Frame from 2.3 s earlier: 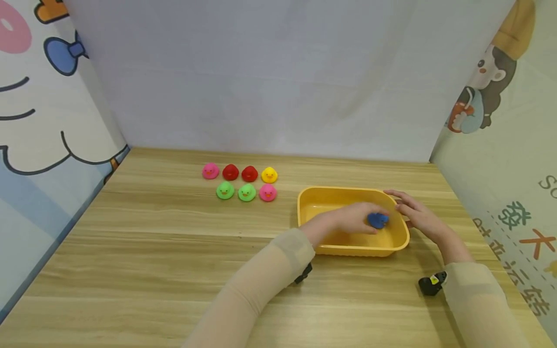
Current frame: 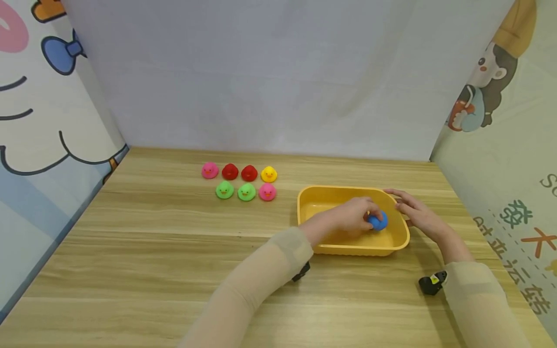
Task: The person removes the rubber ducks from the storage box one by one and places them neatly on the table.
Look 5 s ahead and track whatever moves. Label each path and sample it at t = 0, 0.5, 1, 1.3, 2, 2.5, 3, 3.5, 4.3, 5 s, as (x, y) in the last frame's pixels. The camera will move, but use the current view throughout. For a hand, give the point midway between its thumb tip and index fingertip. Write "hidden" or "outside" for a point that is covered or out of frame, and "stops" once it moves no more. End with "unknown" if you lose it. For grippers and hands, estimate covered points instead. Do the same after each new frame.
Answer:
blue rubber duck: (378, 221) (371, 218) (366, 215) (364, 212) (354, 205) (342, 194) (324, 182) (304, 171) (260, 157) (222, 159)
left hand: (368, 222) (363, 218) (359, 214) (358, 212) (348, 207) (333, 198) (316, 188) (296, 178) (253, 167) (220, 169)

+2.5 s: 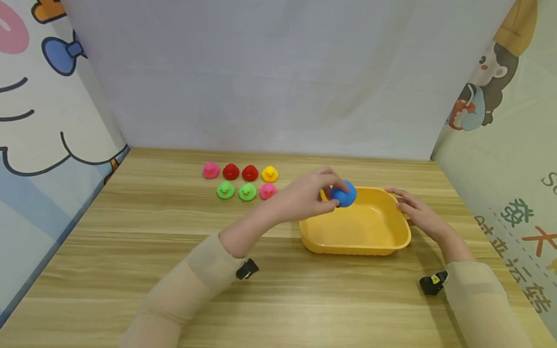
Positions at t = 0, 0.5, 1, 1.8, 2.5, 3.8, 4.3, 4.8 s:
blue rubber duck: (343, 194) (325, 182) (305, 171) (261, 158) (223, 160) (201, 173) (202, 181) (203, 188)
left hand: (334, 197) (317, 188) (297, 178) (254, 167) (221, 169) (202, 178) (204, 183) (204, 187)

